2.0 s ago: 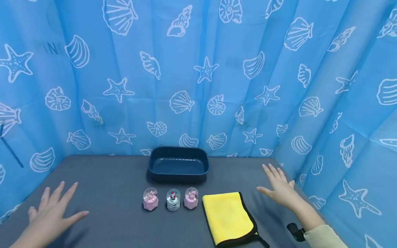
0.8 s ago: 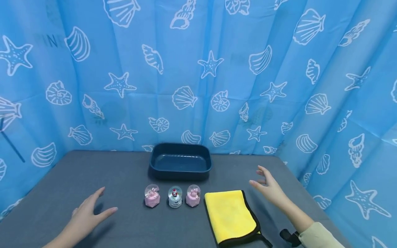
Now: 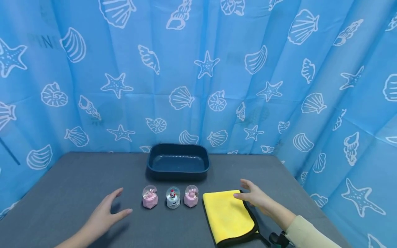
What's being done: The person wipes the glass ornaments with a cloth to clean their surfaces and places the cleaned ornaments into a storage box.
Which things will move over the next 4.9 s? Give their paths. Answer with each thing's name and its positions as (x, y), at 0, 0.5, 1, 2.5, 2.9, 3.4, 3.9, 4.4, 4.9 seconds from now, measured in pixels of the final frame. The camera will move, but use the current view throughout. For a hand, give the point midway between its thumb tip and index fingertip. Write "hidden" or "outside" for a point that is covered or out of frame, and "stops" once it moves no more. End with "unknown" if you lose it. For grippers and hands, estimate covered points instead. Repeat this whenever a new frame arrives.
pink snow globe: (150, 197) (150, 197) (150, 197) (150, 197) (150, 197) (150, 196) (148, 190) (155, 177) (167, 164)
yellow cloth with black trim: (229, 216) (229, 216) (229, 217) (235, 213) (241, 202) (238, 184) (237, 172) (229, 156) (217, 148)
left hand: (132, 198) (139, 197) (144, 195) (152, 195) (156, 195) (157, 196) (155, 187) (164, 173) (175, 158)
right hand: (241, 187) (240, 191) (238, 194) (242, 194) (248, 184) (252, 171) (255, 159) (252, 145) (241, 138)

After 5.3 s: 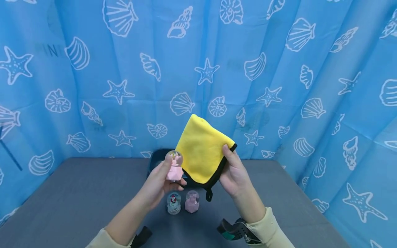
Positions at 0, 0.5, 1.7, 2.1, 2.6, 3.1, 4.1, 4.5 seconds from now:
pink snow globe: (174, 166) (177, 167) (183, 179) (181, 175) (172, 176) (175, 177) (173, 176) (177, 175)
yellow cloth with black trim: (203, 151) (190, 155) (191, 168) (196, 161) (182, 168) (186, 168) (185, 171) (190, 170)
left hand: (181, 157) (181, 159) (190, 172) (190, 179) (185, 177) stops
right hand: (226, 141) (200, 151) (199, 156) (206, 152) (182, 173) (192, 161) (185, 170) (195, 164)

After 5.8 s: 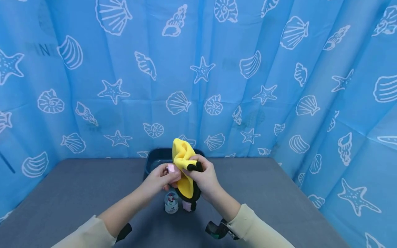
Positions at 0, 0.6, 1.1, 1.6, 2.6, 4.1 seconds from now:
yellow cloth with black trim: (185, 168) (189, 167) (194, 165) (183, 170) (190, 165) (189, 165)
right hand: (189, 167) (195, 161) (202, 154) (185, 168) (197, 162) (195, 164)

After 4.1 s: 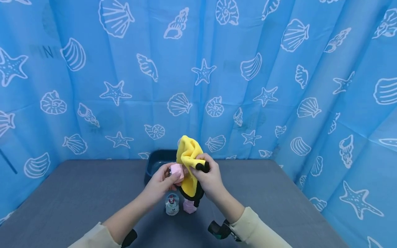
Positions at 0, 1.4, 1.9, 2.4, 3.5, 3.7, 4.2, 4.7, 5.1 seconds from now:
pink snow globe: (177, 172) (178, 171) (181, 171) (178, 172) (178, 169) (172, 166) (166, 174) (172, 185) (173, 183)
yellow cloth with black trim: (190, 166) (189, 169) (200, 164) (188, 170) (192, 170) (191, 171) (193, 169) (181, 172) (182, 172)
left hand: (184, 169) (184, 170) (183, 169) (185, 171) (181, 165) (176, 161) (173, 162) (178, 171) (181, 167)
right hand: (196, 165) (196, 168) (208, 157) (193, 170) (200, 165) (201, 165) (201, 163) (183, 176) (186, 170)

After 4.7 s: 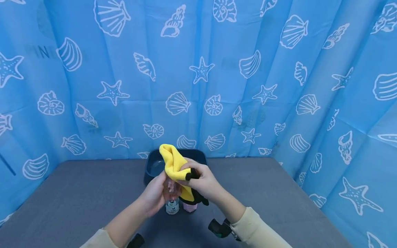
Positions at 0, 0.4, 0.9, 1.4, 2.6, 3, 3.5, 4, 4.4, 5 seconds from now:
pink snow globe: (171, 185) (172, 183) (170, 179) (169, 187) (167, 180) (164, 186) (166, 185) (166, 180) (161, 185) (165, 185)
yellow cloth with black trim: (180, 172) (181, 171) (184, 168) (178, 173) (183, 168) (172, 174) (176, 176) (182, 169) (170, 174) (175, 175)
left hand: (177, 171) (180, 166) (177, 166) (176, 173) (173, 170) (170, 177) (174, 176) (172, 171) (169, 175) (173, 176)
right hand: (182, 176) (185, 170) (188, 163) (180, 173) (188, 165) (176, 178) (181, 173) (187, 163) (173, 178) (181, 170)

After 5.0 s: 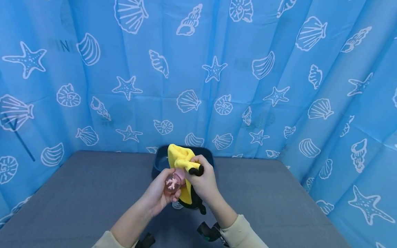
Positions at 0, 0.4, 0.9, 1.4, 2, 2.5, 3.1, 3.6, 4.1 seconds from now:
yellow cloth with black trim: (185, 172) (190, 170) (187, 168) (182, 171) (190, 174) (186, 173) (195, 173) (191, 171) (186, 175)
right hand: (190, 168) (197, 163) (192, 168) (185, 175) (197, 168) (189, 176) (202, 166) (195, 172) (190, 173)

